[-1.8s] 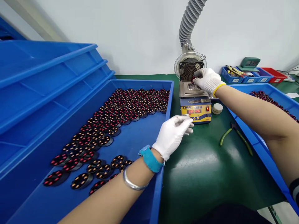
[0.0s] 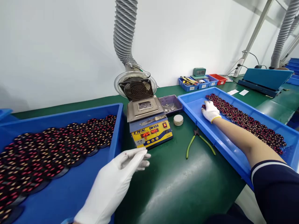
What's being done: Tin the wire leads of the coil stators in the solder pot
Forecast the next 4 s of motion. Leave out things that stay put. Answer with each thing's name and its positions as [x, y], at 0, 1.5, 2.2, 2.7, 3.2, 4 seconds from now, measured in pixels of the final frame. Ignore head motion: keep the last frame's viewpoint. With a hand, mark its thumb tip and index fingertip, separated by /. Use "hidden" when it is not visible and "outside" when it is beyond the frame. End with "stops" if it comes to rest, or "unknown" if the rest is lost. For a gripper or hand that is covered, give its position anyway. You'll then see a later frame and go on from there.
black round coil stator: hidden outside [88, 207] [142, 163] [150, 168] [153, 158]
left hand: [147, 150]/[145, 152] outside [91, 211]/[97, 187] [152, 166]/[143, 152] [161, 170]/[154, 157] [133, 164]/[131, 174]
right hand: [202, 109]/[204, 107] [155, 178]/[137, 162] [150, 183]/[138, 167] [155, 172]/[144, 161] [159, 159]/[159, 158] [156, 160]/[150, 154]

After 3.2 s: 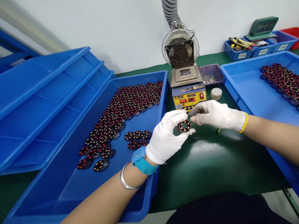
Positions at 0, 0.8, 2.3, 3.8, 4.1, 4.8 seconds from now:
black round coil stator: [184, 126] [187, 119] [190, 58] [179, 109] [189, 69] [189, 67]
left hand: [192, 131]/[188, 118] [172, 117]/[170, 124] [194, 128]/[191, 138] [179, 115]/[179, 111] [181, 114]/[183, 116] [183, 115]/[185, 120]
right hand: [191, 121]/[191, 121] [189, 121]/[185, 115] [189, 60]/[191, 57] [176, 108]/[175, 110] [189, 69]/[189, 66] [189, 65]/[191, 60]

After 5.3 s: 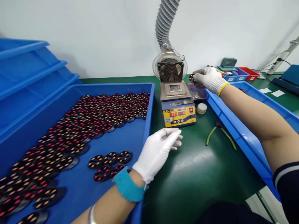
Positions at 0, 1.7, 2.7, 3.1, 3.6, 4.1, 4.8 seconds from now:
black coil stator with red windings: [103, 174] [103, 174] [174, 147] [177, 148] [180, 138] [182, 131] [179, 137]
left hand: [182, 129]/[180, 134] [95, 198]/[89, 171] [179, 147]/[178, 138] [180, 146]/[178, 138] [187, 150]/[178, 122] [182, 143]/[168, 130] [182, 146]/[170, 144]
right hand: [199, 74]/[198, 74] [197, 132]/[189, 114] [181, 151]/[167, 140] [186, 147]/[179, 135] [185, 139]/[175, 134] [184, 132]/[176, 125] [180, 138]/[175, 132]

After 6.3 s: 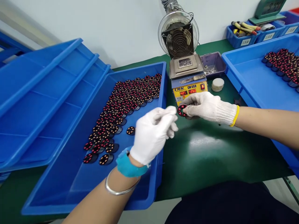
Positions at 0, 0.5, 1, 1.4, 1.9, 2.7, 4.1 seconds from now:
black coil stator with red windings: [183, 111] [182, 107] [181, 108] [181, 108] [184, 107] [186, 56] [174, 101]
left hand: [176, 111]/[174, 121] [191, 120]/[192, 114] [191, 115]/[185, 123] [169, 108]/[174, 119] [169, 107]/[172, 116] [194, 135]/[185, 144] [169, 107]/[171, 106]
right hand: [185, 112]/[182, 109] [182, 103]/[182, 106] [182, 105]/[182, 106] [181, 107]/[181, 105] [181, 109]/[183, 105] [183, 53]/[185, 47] [164, 99]/[172, 108]

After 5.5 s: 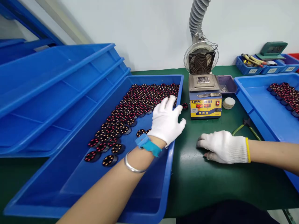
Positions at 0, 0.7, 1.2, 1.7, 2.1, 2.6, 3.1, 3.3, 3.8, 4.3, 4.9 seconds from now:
black coil stator with red windings: [185, 106] [187, 131] [190, 144] [209, 122] [217, 94] [211, 73] [209, 74] [210, 72] [229, 68] [263, 92] [250, 94]
left hand: [185, 119]/[181, 109] [188, 133]/[187, 123] [194, 149]/[184, 143] [218, 116]/[211, 121] [209, 119]/[199, 111] [213, 128]/[204, 119] [215, 129]/[205, 120] [215, 130]/[206, 121] [215, 129]/[205, 120] [216, 129]/[204, 120] [218, 131]/[210, 126]
right hand: [207, 155]/[200, 147] [213, 143]/[206, 137] [213, 144]/[210, 138] [208, 124]/[204, 110] [219, 93]/[216, 87] [210, 70]/[214, 72] [208, 70]/[213, 72] [209, 68]/[212, 71] [234, 64]/[233, 69] [262, 94]/[266, 93] [252, 93]/[257, 90]

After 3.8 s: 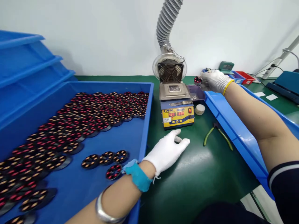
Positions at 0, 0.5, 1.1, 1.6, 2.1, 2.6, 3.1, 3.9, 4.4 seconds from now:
black coil stator with red windings: [198, 80] [225, 100] [217, 101] [219, 100] [223, 99] [228, 97] stops
black coil stator with copper windings: [91, 161] [91, 161] [91, 161] [91, 161] [102, 137] [170, 136] [171, 138] [171, 140] [175, 133]
left hand: [190, 139]/[181, 130] [192, 139]/[180, 130] [193, 140]/[186, 135] [86, 187]/[95, 153] [114, 145]/[103, 130] [177, 141]/[171, 129] [177, 141]/[175, 130] [178, 143]/[176, 130] [171, 150]/[171, 152]
right hand: [200, 77]/[201, 81] [225, 101]/[228, 100] [218, 101]/[221, 99] unknown

